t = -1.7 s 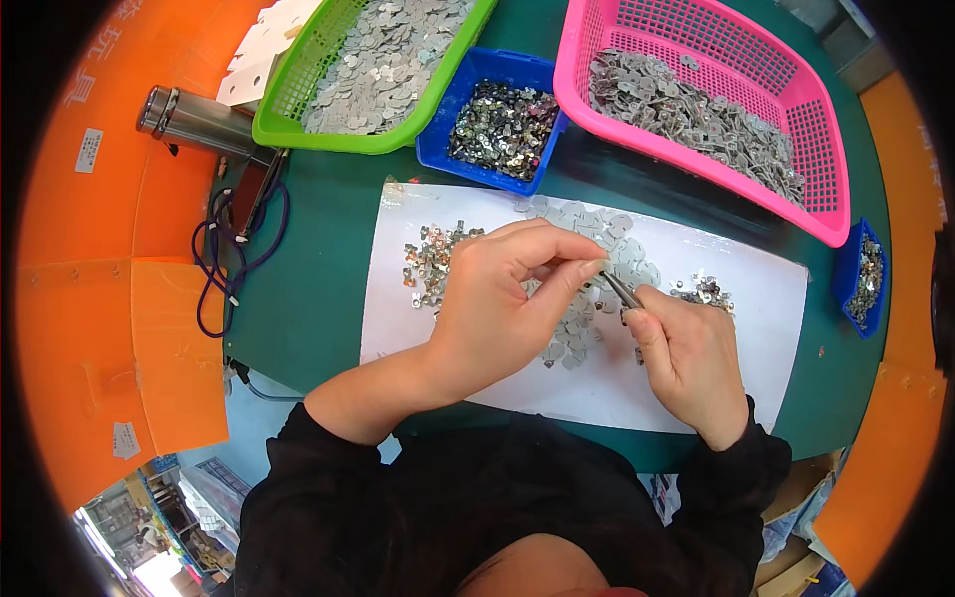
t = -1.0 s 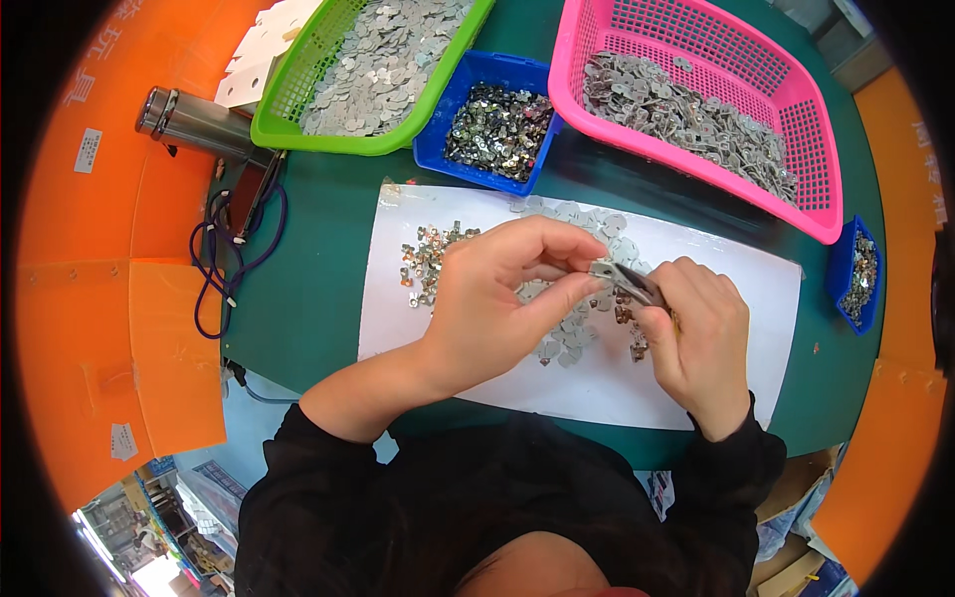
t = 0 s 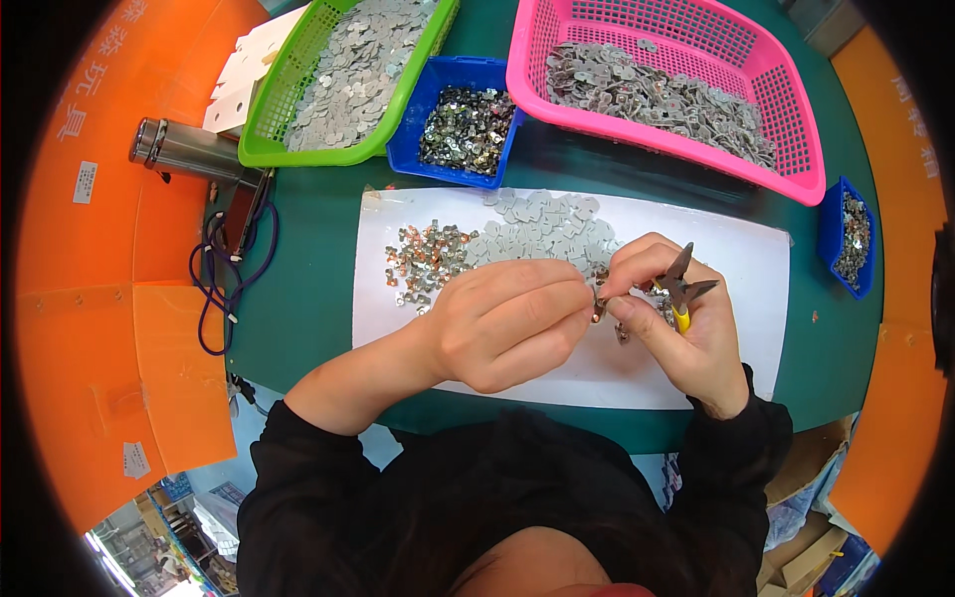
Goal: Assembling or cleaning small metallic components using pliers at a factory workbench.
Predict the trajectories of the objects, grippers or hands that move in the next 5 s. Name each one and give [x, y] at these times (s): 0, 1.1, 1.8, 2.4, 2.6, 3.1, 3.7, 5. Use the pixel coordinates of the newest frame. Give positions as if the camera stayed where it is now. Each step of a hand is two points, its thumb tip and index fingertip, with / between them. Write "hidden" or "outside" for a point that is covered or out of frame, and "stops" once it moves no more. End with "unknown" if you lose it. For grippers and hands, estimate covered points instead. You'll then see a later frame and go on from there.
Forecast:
yellow-handled needle-nose pliers: [676, 290] [695, 266] [729, 241] [739, 306] [751, 329] [653, 374] [575, 421] [637, 322]
grey notched disc: hidden hidden hidden hidden hidden [559, 334] [570, 346] [555, 315]
left hand: [557, 326]/[581, 308] [595, 81]/[591, 77] [604, 56]/[598, 43] [498, 286]/[493, 266] [502, 294]/[502, 270] [545, 332]/[541, 316] [552, 363]/[568, 347] [537, 318]/[561, 301]
right hand: [615, 309]/[611, 295] [638, 282]/[632, 261] [707, 231]/[673, 237] [679, 294]/[684, 285] [698, 310]/[707, 295] [600, 367]/[606, 344] [584, 374]/[586, 360] [595, 320]/[600, 313]

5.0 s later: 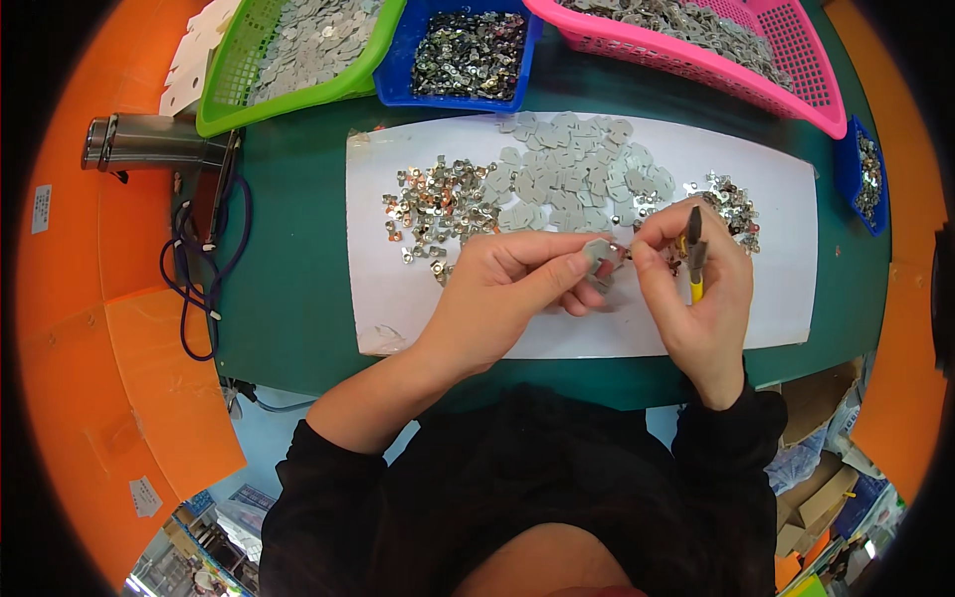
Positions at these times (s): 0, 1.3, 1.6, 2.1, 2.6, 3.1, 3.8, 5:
yellow-handled needle-nose pliers: [695, 257] [638, 330] [668, 308] [670, 250] [676, 238] [681, 233] [669, 240] [640, 281]
grey notched disc: [598, 255] [594, 262] [590, 252] [582, 246] [576, 246] [577, 241] [579, 234] [572, 249]
small metal clip: [625, 255] [612, 246] [615, 247] [610, 222] [608, 221] [599, 225] [586, 231] [578, 253]
left hand: [580, 260]/[602, 239] [574, 266]/[589, 236] [570, 263]/[577, 230] [561, 257]/[566, 205] [561, 257]/[558, 194] [557, 250]/[574, 204] [573, 249]/[557, 187] [551, 250]/[553, 233]
right hand: [646, 258]/[653, 249] [626, 266]/[632, 255] [629, 258]/[641, 248] [616, 239]/[632, 229] [607, 234]/[624, 230] [609, 229]/[629, 230] [597, 234]/[603, 224] [632, 289]/[641, 299]

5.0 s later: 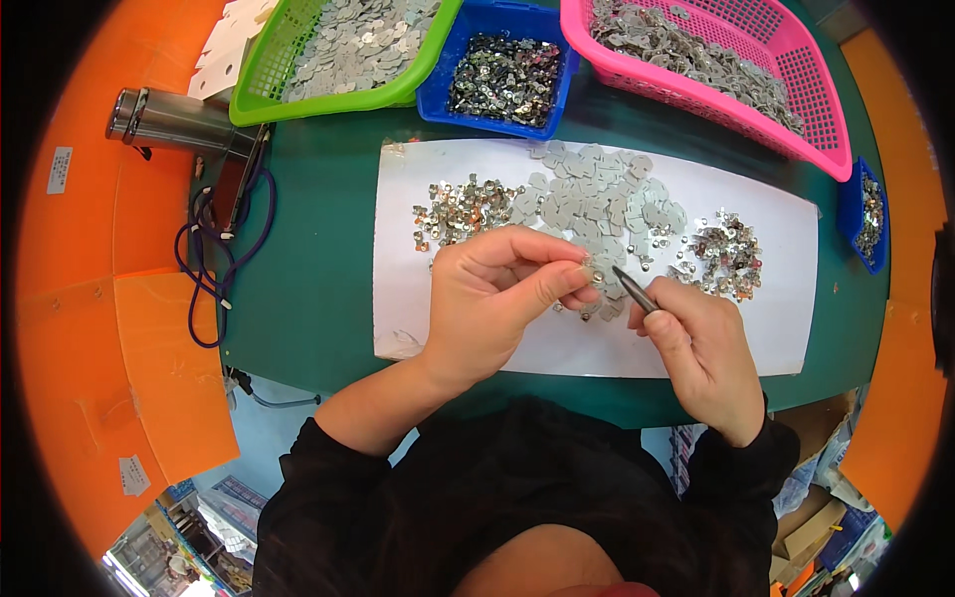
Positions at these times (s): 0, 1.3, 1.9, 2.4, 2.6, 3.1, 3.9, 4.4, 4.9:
yellow-handled needle-nose pliers: [651, 306] [646, 306] [658, 301] [644, 325] [643, 338] [630, 349] [624, 358] [647, 315] [645, 314]
grey notched disc: [592, 272] [596, 280] [599, 279] [587, 306] [577, 319] [574, 337] [573, 352] [583, 311] [582, 311]
small metal clip: [597, 276] [600, 283] [607, 274] [593, 309] [584, 320] [578, 337] [577, 350] [587, 312] [586, 312]
left hand: [573, 271]/[575, 256] [583, 284]/[571, 264] [585, 291]/[592, 261] [579, 318]/[585, 306] [560, 328]/[578, 313] [565, 343]/[571, 330] [555, 340]/[566, 336] [562, 312]/[574, 311] [565, 316]/[571, 315]
right hand: [644, 312]/[649, 323] [641, 318]/[659, 325] [637, 321]/[672, 316] [623, 337]/[659, 328] [622, 355]/[651, 344] [619, 365]/[640, 358] [617, 379]/[636, 376] [622, 337]/[674, 308] [627, 336]/[671, 308]

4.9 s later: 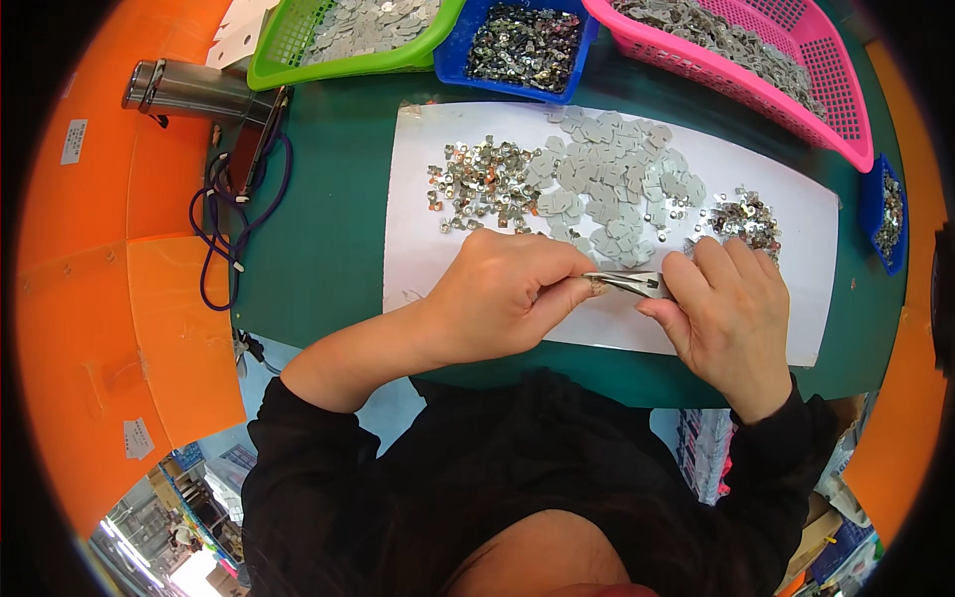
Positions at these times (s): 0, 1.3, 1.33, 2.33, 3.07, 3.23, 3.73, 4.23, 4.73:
yellow-handled needle-nose pliers: [658, 285] [718, 277] [718, 269] [668, 263] [606, 297] [589, 293] [591, 299] [700, 266] [599, 277]
grey notched disc: [594, 278] [594, 275] [594, 273] [591, 274] [469, 175] [493, 192] [508, 208] [524, 217] [531, 221]
small metal clip: [598, 279] [593, 272] [593, 270] [590, 273] [472, 175] [496, 192] [513, 217] [533, 228] [534, 235]
left hand: [577, 283]/[582, 281] [592, 288]/[592, 290] [595, 285]/[596, 292] [583, 297]/[578, 283] [438, 180]/[459, 153] [468, 198]/[488, 171] [494, 204]/[516, 177] [517, 225]/[535, 192] [520, 226]/[537, 193]
right hand: [639, 306]/[685, 282] [652, 296]/[678, 269] [650, 295]/[671, 270] [619, 282]/[624, 279] [610, 291]/[600, 266] [603, 290]/[587, 261] [612, 280]/[580, 254] [651, 266]/[642, 233] [614, 262]/[590, 250]

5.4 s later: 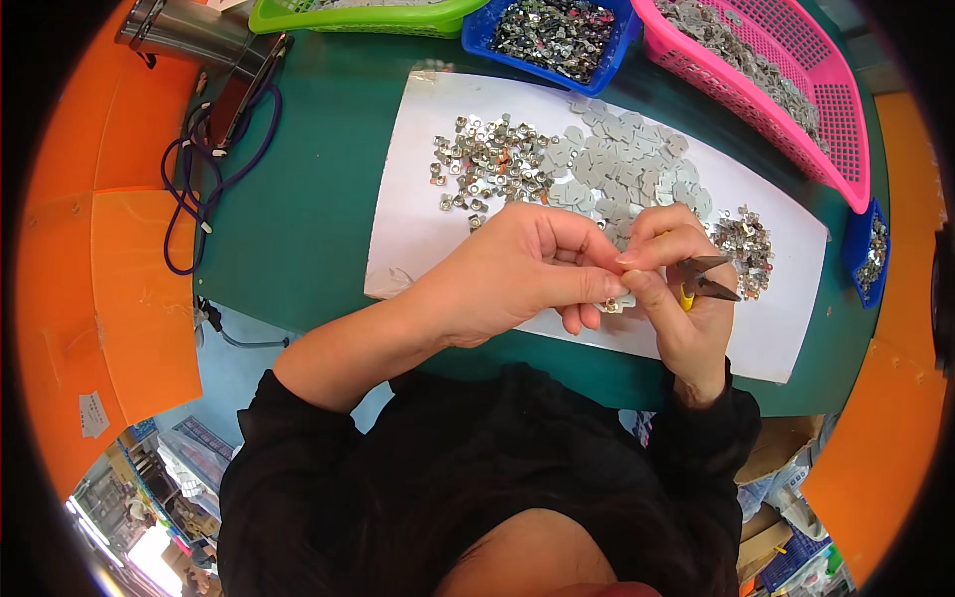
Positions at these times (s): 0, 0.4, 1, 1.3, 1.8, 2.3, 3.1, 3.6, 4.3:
yellow-handled needle-nose pliers: [688, 279] [701, 290] [704, 282] [709, 274] [704, 274] [707, 253] [688, 257] [694, 252] [691, 261]
grey notched disc: [616, 297] [619, 294] [626, 254] [637, 300] [637, 288] [634, 245] [624, 249] [626, 251] [627, 264]
small metal clip: [610, 306] [609, 301] [624, 264] [627, 304] [627, 293] hidden hidden [621, 261] [621, 274]
left hand: [615, 285]/[627, 277] [617, 274]/[628, 274] [605, 247]/[627, 232] [620, 275]/[640, 275] [623, 270]/[631, 262] [616, 255]/[619, 240] [619, 242]/[619, 216] [619, 245]/[621, 217] [628, 254]/[616, 278]
right hand: [620, 272]/[628, 262] [624, 279]/[636, 267] [628, 274]/[640, 262] [634, 272]/[644, 262] [635, 266]/[636, 254] [646, 251]/[647, 237] [639, 255]/[646, 252] [637, 250]/[652, 246] [641, 260]/[650, 259]

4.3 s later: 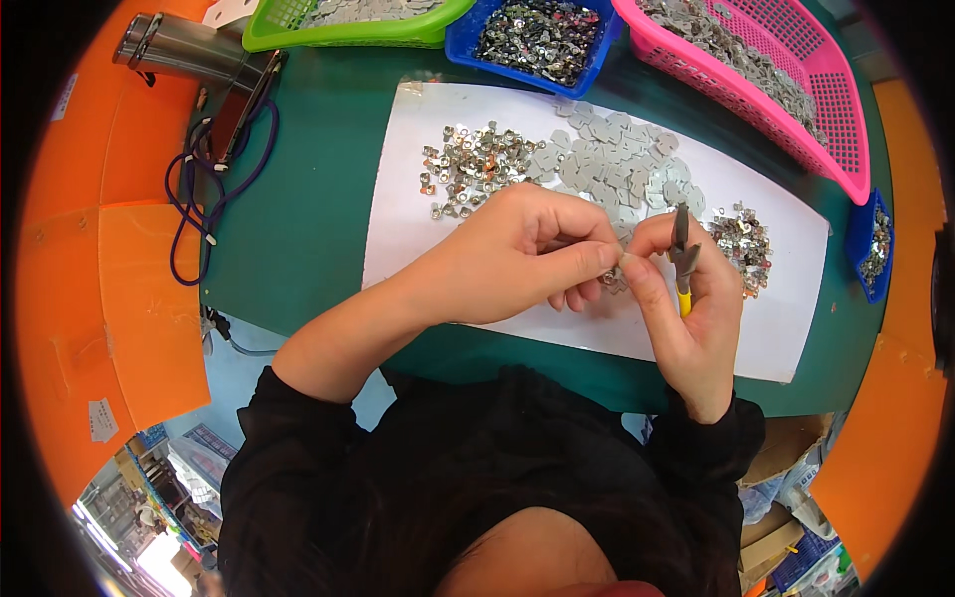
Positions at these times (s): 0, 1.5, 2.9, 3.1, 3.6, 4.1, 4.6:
yellow-handled needle-nose pliers: [682, 263] [638, 378] [648, 310] [650, 312] [643, 316] [637, 309] [652, 287]
grey notched disc: [616, 267] [607, 293] [594, 274] [592, 275] [589, 277] [579, 272] [586, 244]
small metal clip: [610, 278] hidden [595, 286] [595, 288] [595, 288] [591, 286] [599, 256]
small metal clip: hidden [616, 296] [601, 277] [601, 280] [597, 280] [589, 277] [597, 246]
left hand: [616, 257]/[606, 282] [600, 297]/[616, 281] [569, 274]/[568, 268] [564, 275]/[576, 257] [566, 282]/[556, 274] [566, 280]/[529, 276] [582, 251]/[549, 247]
right hand: [631, 263]/[641, 262] [647, 309]/[632, 314] [653, 297]/[644, 364] [652, 304]/[646, 359] [647, 303]/[639, 367] [637, 308]/[644, 350] [651, 292]/[659, 304]

